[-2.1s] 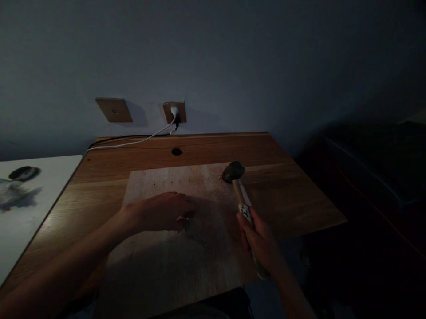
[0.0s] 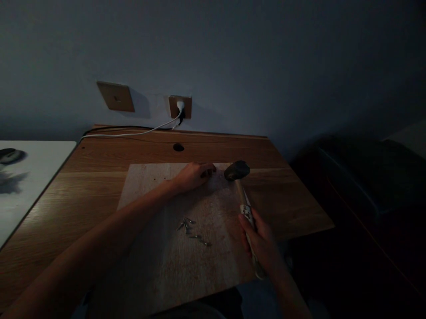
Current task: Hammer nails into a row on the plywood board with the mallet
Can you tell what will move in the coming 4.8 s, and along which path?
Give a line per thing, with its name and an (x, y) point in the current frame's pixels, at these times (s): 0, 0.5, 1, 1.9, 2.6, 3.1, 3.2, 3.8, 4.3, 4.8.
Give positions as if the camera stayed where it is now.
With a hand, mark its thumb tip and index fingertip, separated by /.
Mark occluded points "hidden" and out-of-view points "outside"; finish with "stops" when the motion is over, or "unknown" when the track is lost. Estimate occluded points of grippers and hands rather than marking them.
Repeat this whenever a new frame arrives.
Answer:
rubber mallet with wooden handle: (244, 201) hidden hidden (241, 211) (238, 210) (224, 202) (230, 205) (234, 212) stops
small metal nail: hidden hidden hidden hidden hidden hidden hidden (187, 222) (192, 173) (191, 174)
left hand: (206, 177)/(214, 173) (204, 178)/(214, 164) (203, 180)/(210, 168) (196, 176)/(201, 175) (197, 177)/(202, 175) (197, 178)/(201, 166) (193, 181)/(199, 173) (188, 220)/(189, 220) (188, 176)/(194, 175) (188, 177)/(192, 176)

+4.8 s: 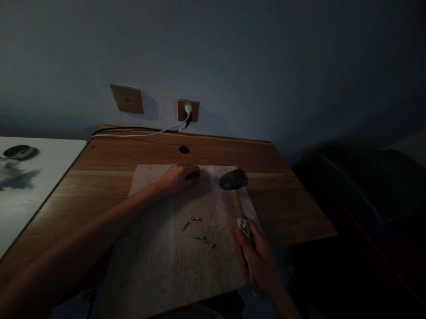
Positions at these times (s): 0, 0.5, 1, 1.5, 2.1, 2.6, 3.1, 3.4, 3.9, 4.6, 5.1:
rubber mallet with wooden handle: (240, 214) (226, 206) (216, 204) (233, 211) (230, 215) (243, 212) (219, 200) (210, 202) (220, 207) (217, 208) (216, 210)
small metal nail: (196, 219) (196, 219) (196, 219) (195, 219) (187, 174) (187, 175) (187, 173) (187, 174) (186, 175) stops
small metal nail: (186, 225) (186, 225) (186, 225) (186, 225) (186, 225) (186, 225) (186, 225) (186, 225) (185, 184) (178, 176) (178, 175)
left hand: (194, 179)/(198, 178) (193, 180)/(200, 172) (192, 180)/(200, 169) (191, 221)/(196, 214) (182, 177)/(187, 176) (184, 179)/(189, 178) (182, 181)/(191, 171) (183, 180)/(191, 167) (183, 197)/(183, 191) (174, 181)/(179, 180) (174, 179)/(180, 178)
right hand: (236, 227)/(232, 226) (222, 220)/(219, 222) (212, 217)/(209, 211) (228, 225)/(226, 227) (227, 228)/(224, 225) (230, 217)/(226, 212) (208, 190)/(203, 192) (197, 191)/(194, 196) (209, 196)/(205, 196) (207, 197)/(203, 197) (204, 200)/(201, 201)

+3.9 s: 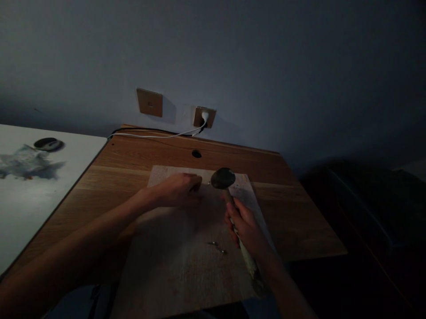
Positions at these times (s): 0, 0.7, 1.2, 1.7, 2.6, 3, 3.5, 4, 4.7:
rubber mallet with wooden handle: (234, 214) (231, 214) (230, 216) (226, 215) (213, 208) (241, 212) (235, 216) (221, 214) (206, 207)
small metal nail: (199, 187) (192, 179) (192, 178) (193, 179) (191, 177) (193, 182) stops
small metal nail: (212, 243) (212, 243) (212, 243) (212, 243) (212, 243) (213, 242) (184, 180) stops
left hand: (196, 200)/(196, 194) (188, 183)/(192, 183) (188, 181)/(193, 181) (188, 181)/(194, 180) (186, 183)/(195, 170) (214, 245)/(217, 239) (183, 182)/(190, 182) (180, 181)/(185, 180) (178, 184)/(187, 168)
right hand: (225, 202)/(218, 201) (223, 202)/(216, 201) (220, 205)/(214, 205) (216, 204)/(212, 209) (203, 197)/(205, 207) (231, 199)/(226, 203) (225, 204)/(220, 206) (211, 203)/(208, 211) (195, 193)/(195, 200)

